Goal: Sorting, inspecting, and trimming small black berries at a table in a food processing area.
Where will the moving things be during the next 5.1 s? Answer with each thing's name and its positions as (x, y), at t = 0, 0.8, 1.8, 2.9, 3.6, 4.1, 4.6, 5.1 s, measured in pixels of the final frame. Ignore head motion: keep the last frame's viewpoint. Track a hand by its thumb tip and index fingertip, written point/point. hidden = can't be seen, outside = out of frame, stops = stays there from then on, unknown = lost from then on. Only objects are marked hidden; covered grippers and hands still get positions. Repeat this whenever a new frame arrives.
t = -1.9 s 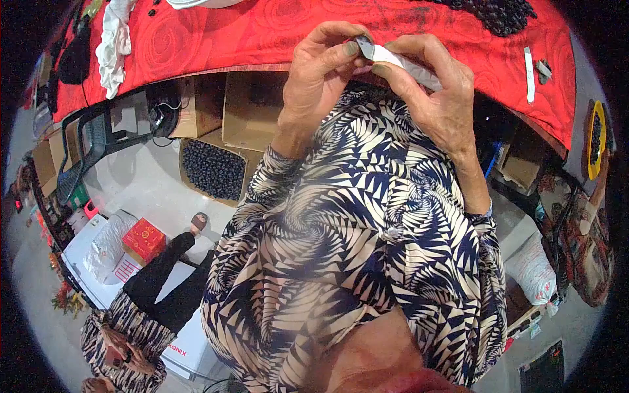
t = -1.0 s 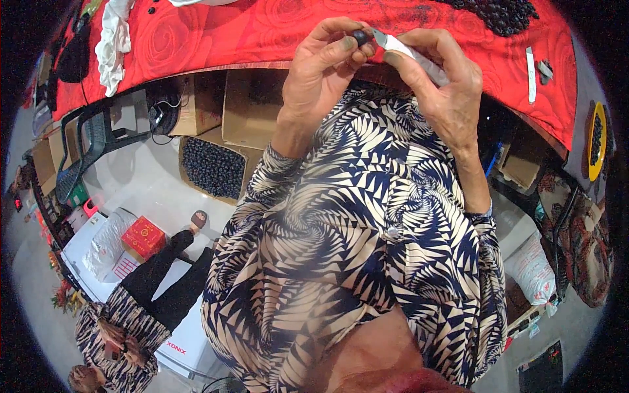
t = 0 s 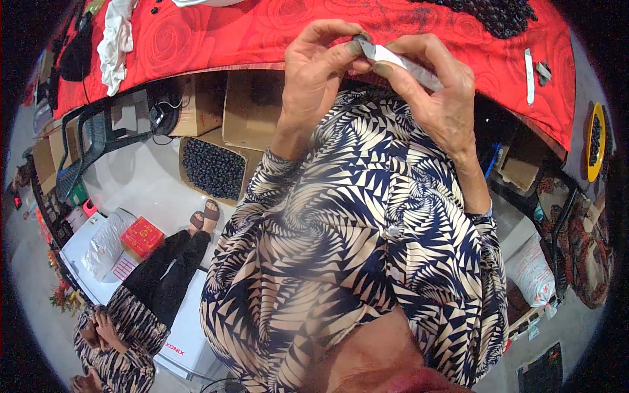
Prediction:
small knife with white-wrapped handle: (398, 62) (396, 63) (396, 64) (393, 64) (433, 29) (415, 40) (397, 63) (394, 62)
left hand: (349, 46)/(350, 27) (353, 53)/(350, 32) (353, 53)/(354, 34) (344, 46)/(347, 33) (336, 45)/(351, 26) (338, 44)/(346, 31) (342, 39)/(344, 24) (336, 36)/(343, 25)
right hand: (386, 69)/(395, 50) (382, 70)/(393, 53) (384, 71)/(393, 53) (382, 69)/(390, 53) (432, 33)/(435, 24) (408, 44)/(414, 36) (385, 69)/(394, 51) (380, 68)/(389, 50)

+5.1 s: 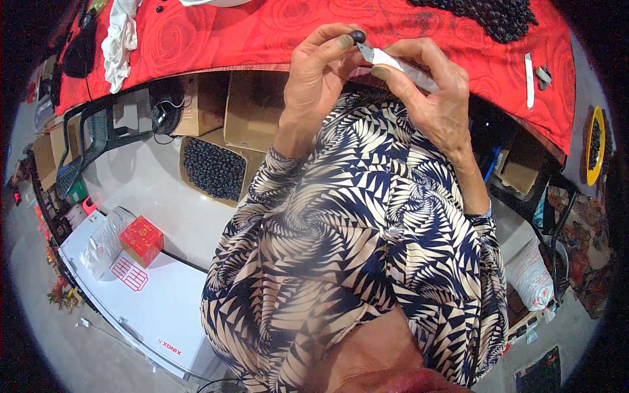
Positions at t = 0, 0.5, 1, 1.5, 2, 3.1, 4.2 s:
small knife with white-wrapped handle: (396, 66) (393, 67) (394, 66) (394, 65) (394, 64) (414, 50) (394, 65)
left hand: (339, 39)/(346, 29) (339, 36)/(348, 26) (340, 41)/(351, 29) (342, 46)/(353, 33) (341, 45)/(353, 33) (353, 44)/(362, 30) (346, 49)/(348, 31)
right hand: (382, 72)/(391, 54) (379, 75)/(390, 56) (379, 74)/(393, 55) (380, 73)/(393, 54) (380, 72)/(392, 55) (402, 52)/(411, 40) (382, 74)/(392, 55)

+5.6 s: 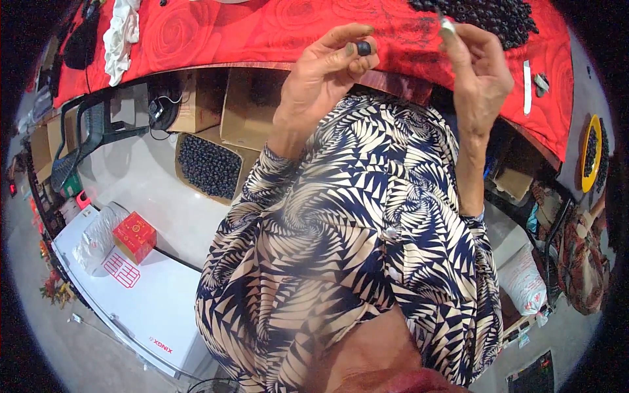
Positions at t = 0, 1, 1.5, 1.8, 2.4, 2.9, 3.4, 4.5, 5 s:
small knife with white-wrapped handle: (449, 29) (424, 48) (424, 47) (427, 49) (429, 52) (419, 52) (418, 55) (404, 57) (403, 57)
small black berry: hidden hidden hidden hidden outside (342, 13) (359, 26) (368, 32) (367, 33)
left hand: (339, 55)/(360, 29) outside outside outside outside (328, 13)/(342, 2) (349, 25)/(357, 15) (354, 38)/(359, 20) (356, 39)/(358, 22)
right hand: (449, 35)/(453, 28) (414, 51)/(422, 46) (418, 51)/(425, 45) (418, 50)/(425, 45) (421, 53)/(427, 49) (411, 54)/(419, 48) (406, 59)/(416, 47) (388, 64)/(401, 46) (386, 63)/(399, 46)

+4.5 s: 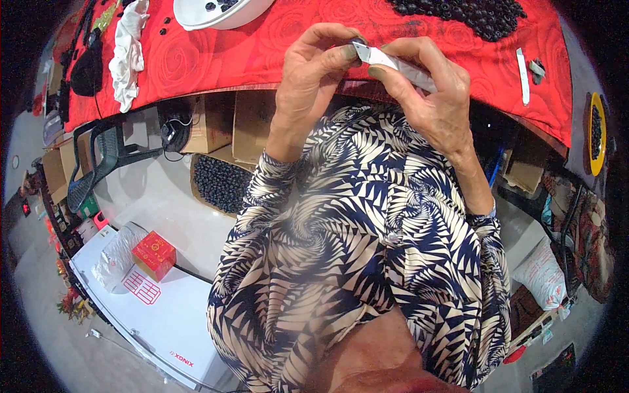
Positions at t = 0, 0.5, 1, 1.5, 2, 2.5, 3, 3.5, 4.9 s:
small knife with white-wrapped handle: (393, 64) (392, 64) (392, 65) (391, 65) (389, 66) (389, 66) (389, 66) (389, 65) (421, 30)
left hand: (345, 51)/(348, 32) (347, 52)/(347, 34) (342, 52)/(346, 35) (336, 47)/(346, 36) (337, 45)/(347, 36) (336, 45)/(349, 36) (336, 45)/(349, 35) (336, 45)/(348, 34) (333, 61)/(353, 39)
right hand: (379, 72)/(389, 53) (377, 72)/(388, 54) (378, 73)/(386, 53) (378, 74)/(386, 54) (376, 74)/(385, 56) (375, 75)/(383, 56) (375, 74)/(383, 55) (376, 74)/(384, 55) (422, 36)/(424, 27)

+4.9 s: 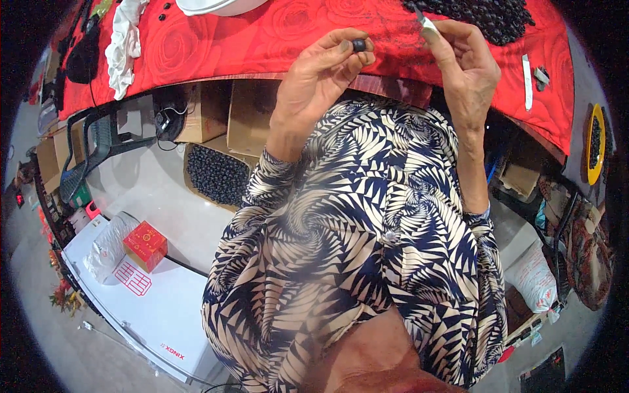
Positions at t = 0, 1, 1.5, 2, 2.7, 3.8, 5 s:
small knife with white-wrapped handle: (429, 28) (412, 40) (400, 65) (397, 66) (393, 67) (406, 40) (407, 43)
small black berry: (359, 45) (357, 47) (359, 45) (359, 47) (359, 47) (360, 60) (349, 51)
left hand: (338, 53)/(360, 32) (342, 45)/(355, 36) (343, 47)/(348, 32) (346, 49)/(349, 33) (347, 51)/(349, 36) (346, 53)/(354, 48) (335, 47)/(343, 41)
right hand: (430, 34)/(433, 25) (409, 46)/(416, 37) (391, 71)/(400, 53) unknown

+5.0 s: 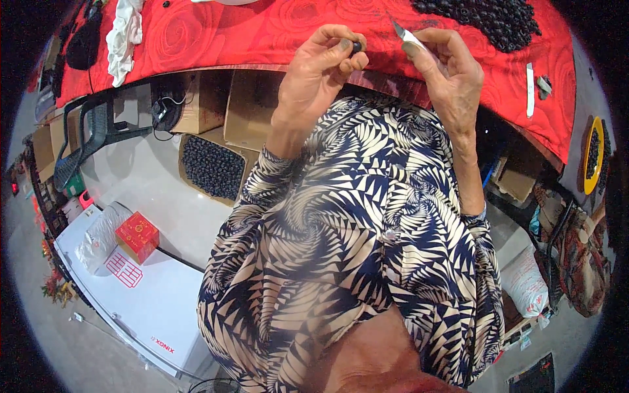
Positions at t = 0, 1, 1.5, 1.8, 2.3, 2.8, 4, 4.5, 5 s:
small knife with white-wrapped handle: (414, 42) (402, 57) (397, 66) (394, 66) (396, 65) (394, 66) (435, 33) (409, 48) (414, 52)
left hand: (341, 42)/(349, 37) (344, 43)/(352, 33) (343, 42)/(351, 31) (343, 43)/(351, 32) (343, 47)/(357, 39) (342, 44)/(353, 36) (344, 45)/(362, 35) (348, 48)/(364, 40) (354, 49)/(358, 43)
right hand: (408, 48)/(416, 39) (391, 61)/(402, 47) (382, 74)/(392, 54) (382, 74)/(391, 55) (382, 74)/(392, 54) (380, 75)/(390, 55) (433, 36)/(436, 27) (404, 53)/(411, 45) (403, 55)/(414, 46)

